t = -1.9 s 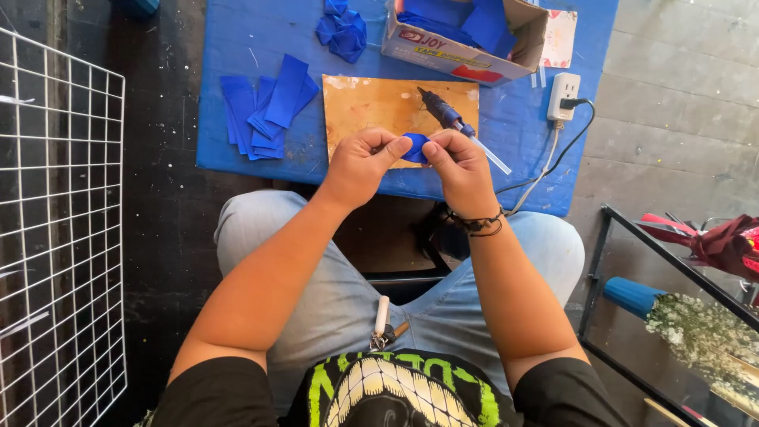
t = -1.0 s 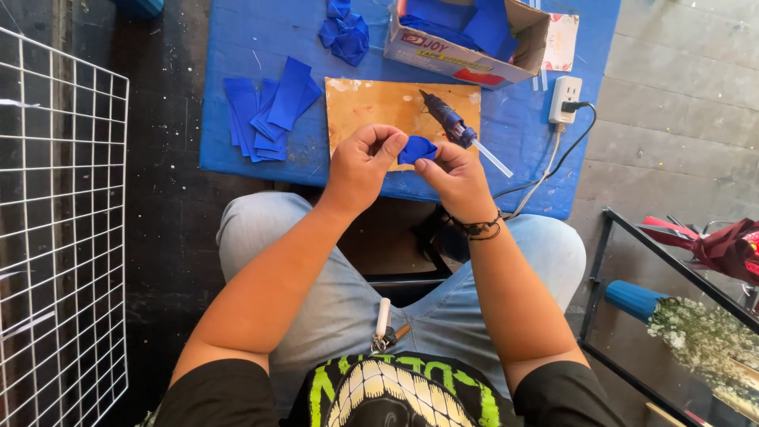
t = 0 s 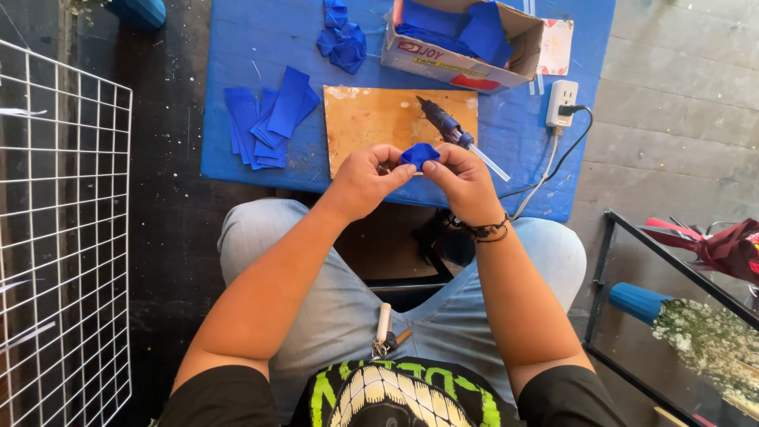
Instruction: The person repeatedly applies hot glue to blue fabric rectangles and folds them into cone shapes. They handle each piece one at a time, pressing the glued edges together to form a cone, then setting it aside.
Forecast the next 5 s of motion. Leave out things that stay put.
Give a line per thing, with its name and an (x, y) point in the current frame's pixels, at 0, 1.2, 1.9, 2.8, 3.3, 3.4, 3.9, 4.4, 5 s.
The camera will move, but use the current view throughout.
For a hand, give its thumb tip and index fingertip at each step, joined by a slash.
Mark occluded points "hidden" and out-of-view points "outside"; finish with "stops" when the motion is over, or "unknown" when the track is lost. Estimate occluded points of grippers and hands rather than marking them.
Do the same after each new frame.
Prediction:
folded blue fabric petal: (420, 155) (361, 83) (349, 8) stops
blue fabric piece: (288, 102) (288, 102) (288, 102) (289, 86) (301, 114) (303, 116) (336, 116) (382, 148) (389, 145)
dark blue hot glue gun: (444, 122) (444, 122) (444, 122) (444, 122) (447, 128) (446, 129) (482, 124) (475, 131) (453, 142)
left hand: (412, 169)/(410, 169) (357, 95)/(354, 97) (267, 82)/(256, 69) (289, 82)/(275, 55) (290, 71)/(267, 61) (293, 78)/(260, 64) (325, 118)/(322, 129) (376, 133)/(374, 127) (358, 126)/(362, 112)
right hand: (422, 161)/(431, 171) (379, 295)/(381, 255) (315, 294)/(323, 237) (475, 169)/(494, 151) (440, 152)/(452, 147) (436, 151)/(441, 146) (469, 148)/(468, 140) (463, 154)/(463, 149) (444, 160)/(446, 163)

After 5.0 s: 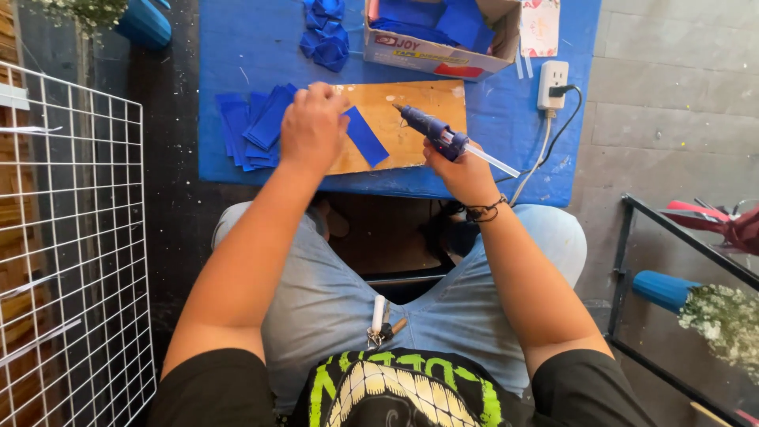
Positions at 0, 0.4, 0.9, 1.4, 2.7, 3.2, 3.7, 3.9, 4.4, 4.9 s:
blue fabric piece: (365, 136) (361, 136) (362, 137) (361, 137) (362, 138) (363, 139) (373, 136) (366, 147) (362, 172) (361, 146)
dark blue hot glue gun: (434, 130) (403, 129) (400, 128) (401, 127) (414, 152) (443, 123) (428, 121) stops
left hand: (343, 122)/(345, 108) (364, 186)/(372, 157) (366, 187)/(373, 158) (367, 187)/(374, 157) (367, 188)/(373, 158) (346, 135)/(339, 112) (358, 122)/(358, 116) (360, 130)/(365, 123) (370, 153)/(376, 148) (346, 140)/(362, 140)
right hand: (426, 149)/(429, 152) (399, 145)/(415, 144) (391, 141)/(411, 140) (389, 141)/(412, 140) (404, 167)/(427, 168) (438, 142)/(455, 136) (418, 157)/(453, 108) (448, 181)/(475, 145) (381, 155)/(378, 145) (386, 139)/(378, 136)

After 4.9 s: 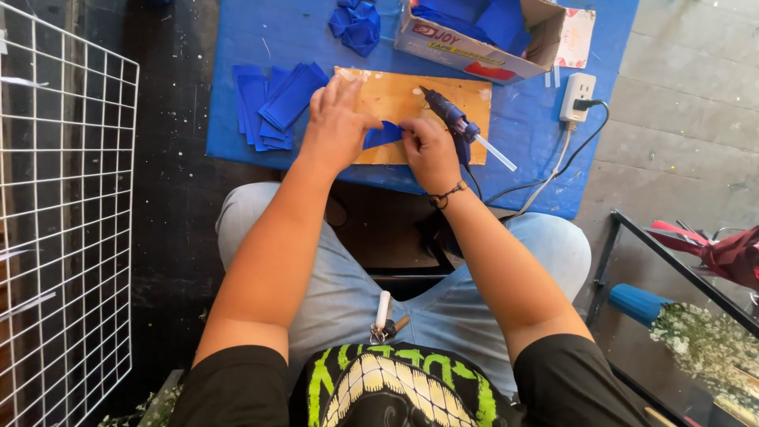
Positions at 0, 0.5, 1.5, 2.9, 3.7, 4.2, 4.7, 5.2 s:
blue fabric piece: (381, 135) (377, 135) (384, 134) (386, 128) (387, 128) (398, 132) (396, 118) (402, 127)
left hand: (365, 126)/(381, 128) (366, 124)/(386, 124) (375, 134)/(394, 127) (390, 140)/(387, 126) (385, 139)/(381, 134) (393, 125)/(392, 118) (389, 115)/(385, 111) (402, 129)/(405, 107)
right hand: (408, 131)/(399, 127) (399, 139)/(392, 134) (406, 143)/(393, 135) (412, 145)/(398, 128) (418, 155)/(402, 132) (414, 154)/(401, 138) (416, 171)/(416, 144) (414, 156)/(414, 148)

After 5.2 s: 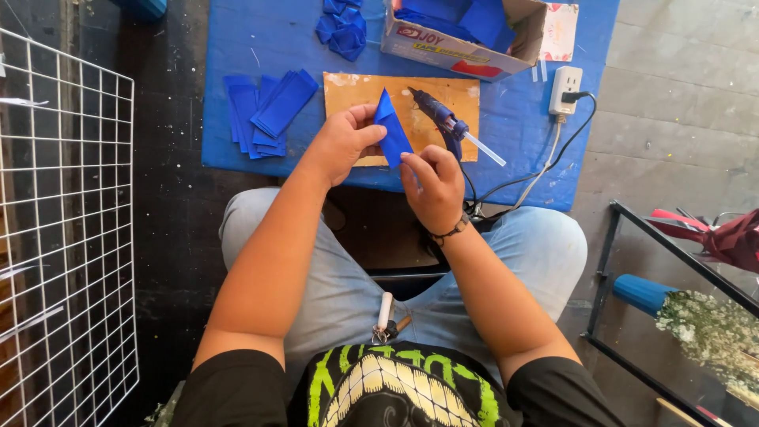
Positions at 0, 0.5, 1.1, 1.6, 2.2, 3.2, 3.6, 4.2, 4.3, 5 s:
blue fabric piece: (391, 130) (394, 121) (391, 116) (394, 117) (392, 109) (391, 107) (392, 109) (408, 111) (410, 110) (415, 116)
left hand: (392, 132)/(394, 111) (393, 130)/(394, 104) (394, 127)/(393, 104) (409, 135)/(395, 102) (404, 129)/(390, 102) (403, 128)/(383, 95) (403, 130)/(387, 98) (405, 135)/(392, 97) (406, 137)/(393, 98) (405, 139)/(396, 101)
right hand: (406, 159)/(404, 151) (414, 143)/(429, 130) (415, 135)/(415, 135) (416, 138)/(418, 139) (419, 134)/(416, 132) (410, 143)/(412, 144) (413, 143)/(412, 130) (420, 137)/(421, 134) (419, 135)/(422, 134) (419, 131)/(424, 132)

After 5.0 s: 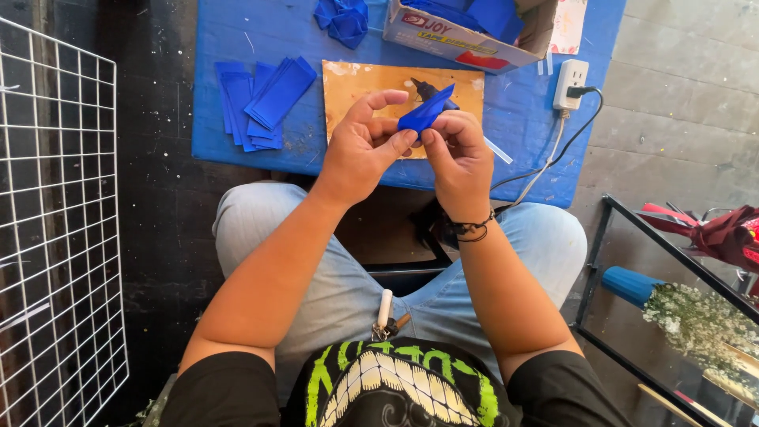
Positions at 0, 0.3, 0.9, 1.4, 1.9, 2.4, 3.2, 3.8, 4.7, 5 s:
blue fabric piece: (425, 111) (427, 115) (426, 131) (422, 134) (417, 132) (416, 132) (430, 141) stops
left hand: (413, 136)/(405, 95) (423, 149)/(409, 97) (426, 157)/(423, 128) (422, 153)/(424, 149) (422, 150)/(423, 147) (422, 146)/(425, 142) (424, 159)/(421, 159) (426, 160)/(421, 163) (419, 155)/(418, 157) (419, 157)/(418, 154)
right hand: (428, 127)/(433, 128) (428, 130)/(434, 138) (453, 114)/(456, 105) (448, 117)/(453, 114) (441, 130)/(432, 136) (453, 138)/(442, 127) (437, 151)/(442, 158) (432, 156)/(436, 161) (433, 151)/(436, 157) (442, 153)/(444, 155)

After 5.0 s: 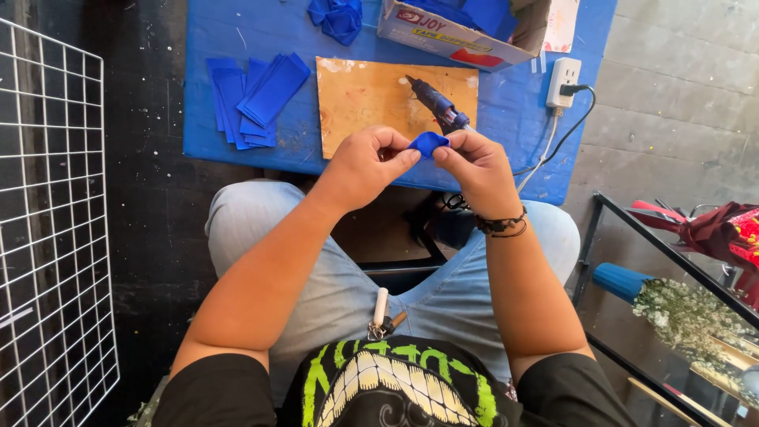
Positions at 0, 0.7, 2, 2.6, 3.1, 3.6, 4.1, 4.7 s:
blue fabric piece: (428, 144) (429, 156) (435, 157) (436, 142) (435, 142) (344, 28) (310, 44) (310, 44)
left hand: (414, 155)/(413, 152) (419, 152)/(419, 152) (426, 163)/(420, 169) (422, 142)/(421, 152) (418, 148)/(415, 152) (350, 20)/(340, 25) (245, 80)/(244, 72) (252, 98)/(244, 98)
right hand: (437, 150)/(440, 152) (443, 143)/(438, 159) (446, 139)/(447, 165) (435, 150)/(440, 163) (457, 136)/(440, 151) (400, 226)/(390, 228) (429, 203)/(423, 198) (449, 195)/(448, 190)

